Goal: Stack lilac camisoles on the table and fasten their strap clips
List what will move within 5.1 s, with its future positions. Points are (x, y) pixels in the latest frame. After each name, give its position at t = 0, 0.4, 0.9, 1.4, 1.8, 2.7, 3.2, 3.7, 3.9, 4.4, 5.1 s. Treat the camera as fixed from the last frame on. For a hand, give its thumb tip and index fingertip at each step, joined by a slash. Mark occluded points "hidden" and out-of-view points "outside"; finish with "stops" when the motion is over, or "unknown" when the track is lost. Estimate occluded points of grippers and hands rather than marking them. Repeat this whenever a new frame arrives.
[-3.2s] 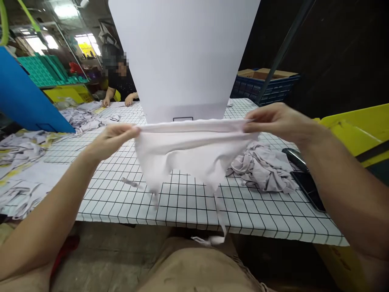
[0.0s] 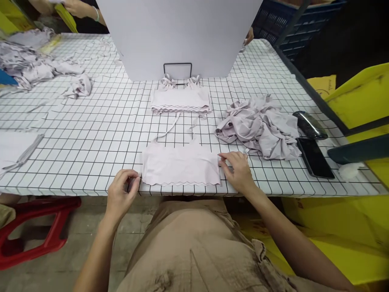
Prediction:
lilac camisole with scalloped hem: (181, 165) (181, 165) (180, 166) (174, 164) (181, 167) (174, 168) (177, 170) (173, 170) (173, 168) (173, 167) (176, 170)
left hand: (141, 176)/(141, 177) (142, 169)/(143, 170) (153, 158)/(151, 158) (157, 176)/(158, 157) (158, 158)/(163, 149) (152, 140)/(162, 142) (157, 142)/(160, 142) (151, 141)/(160, 146) (153, 146)/(160, 145) (158, 145)/(158, 147) (165, 159)/(161, 157)
right hand: (220, 162)/(217, 158) (212, 156)/(212, 157) (208, 155)/(208, 158) (196, 181)/(193, 162) (170, 137)/(164, 138) (158, 133)/(157, 143) (154, 148)/(158, 151) (150, 143)/(157, 147) (152, 137)/(156, 140) (157, 139)/(156, 132) (164, 150)/(165, 152)

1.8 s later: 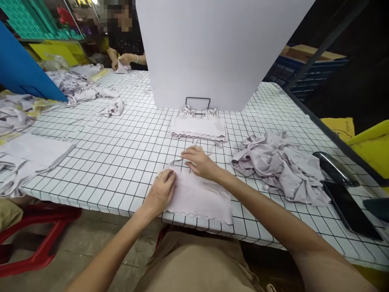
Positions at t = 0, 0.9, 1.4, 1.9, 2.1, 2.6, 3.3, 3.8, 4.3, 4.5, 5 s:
lilac camisole with scalloped hem: (196, 195) (191, 197) (192, 199) (190, 198) stops
left hand: (174, 182)/(179, 173) (172, 164)/(180, 167) (175, 165)/(178, 166) (169, 164)/(178, 170) (172, 170)/(178, 169) (178, 170)/(176, 172) (179, 183)/(176, 180) (181, 182)/(178, 183) stops
right hand: (187, 162)/(181, 162) (181, 159)/(177, 168) (173, 172)/(176, 176) (172, 168)/(177, 172) (174, 162)/(176, 165) (177, 164)/(177, 157) (180, 174)/(181, 177) (181, 175)/(181, 179) stops

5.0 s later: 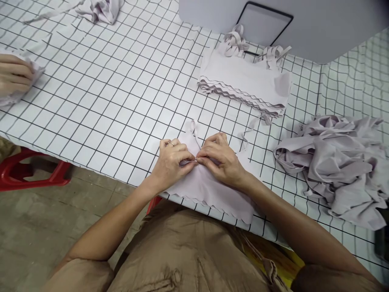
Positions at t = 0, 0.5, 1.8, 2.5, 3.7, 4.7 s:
lilac camisole with scalloped hem: (205, 187) (207, 187) (214, 182) (225, 191) (236, 203) (232, 198)
left hand: (196, 160)/(192, 164) (198, 160)/(193, 163) (241, 151)/(237, 149) (343, 110)/(304, 118) (290, 144)/(280, 154) (292, 180)/(277, 176)
right hand: (198, 156)/(198, 162) (200, 154)/(205, 162) (243, 139)/(249, 141) (283, 150)/(265, 149) (300, 177)/(281, 172) (292, 171)/(294, 170)

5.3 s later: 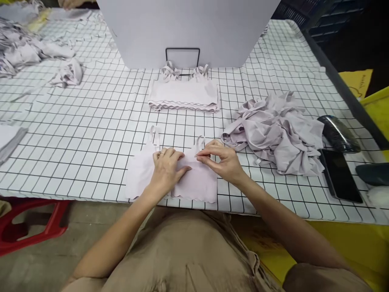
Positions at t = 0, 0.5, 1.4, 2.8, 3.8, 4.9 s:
lilac camisole with scalloped hem: (174, 174) (169, 169) (168, 167) (174, 174) (172, 206) (172, 206)
lilac camisole with scalloped hem: hidden hidden hidden hidden (377, 104) (197, 108)
left hand: (188, 165)/(185, 159) (188, 167)/(185, 164) (190, 164)/(188, 168) (188, 166)/(187, 156) (173, 148)/(173, 133) unknown
right hand: (198, 156)/(196, 158) (194, 158)/(193, 162) (190, 162)/(190, 165) (193, 128)/(195, 129) outside (260, 50)/(242, 72)

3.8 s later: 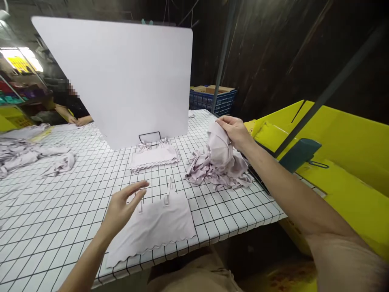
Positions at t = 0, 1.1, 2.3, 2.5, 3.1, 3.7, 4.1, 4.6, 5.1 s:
lilac camisole with scalloped hem: (220, 148) (150, 166) (140, 202) (151, 195) (148, 177) (161, 167) (156, 159) (144, 158) (120, 155)
left hand: (147, 189)/(147, 182) (141, 132)/(139, 143) (160, 176)/(158, 162) (147, 169)/(148, 167) (127, 168)/(123, 164) (157, 160)/(165, 156) (151, 145)/(153, 148) (135, 126)/(133, 135) (101, 124)/(103, 136)
right hand: (214, 121)/(216, 127) (161, 149)/(164, 151) (152, 185)/(155, 177) (157, 172)/(161, 177) (158, 144)/(157, 144) (150, 133)/(160, 144) (165, 121)/(170, 127) (144, 144)/(148, 150) (150, 121)/(154, 131)

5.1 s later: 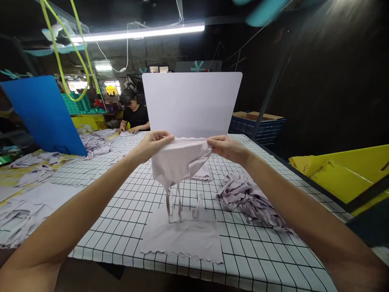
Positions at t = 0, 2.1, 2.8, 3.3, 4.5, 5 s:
lilac camisole with scalloped hem: (179, 160) (186, 146) (185, 149) (183, 205) (187, 232) (181, 228)
left hand: (176, 137)/(170, 144) (161, 137)/(157, 141) (154, 146)/(150, 140) (151, 208)/(154, 209) (166, 211)/(172, 207) (176, 199)/(181, 205)
right hand: (207, 140)/(205, 147) (213, 142)/(216, 142) (212, 150)/(212, 141) (215, 210)/(216, 214) (179, 187)/(180, 188) (177, 207)/(180, 215)

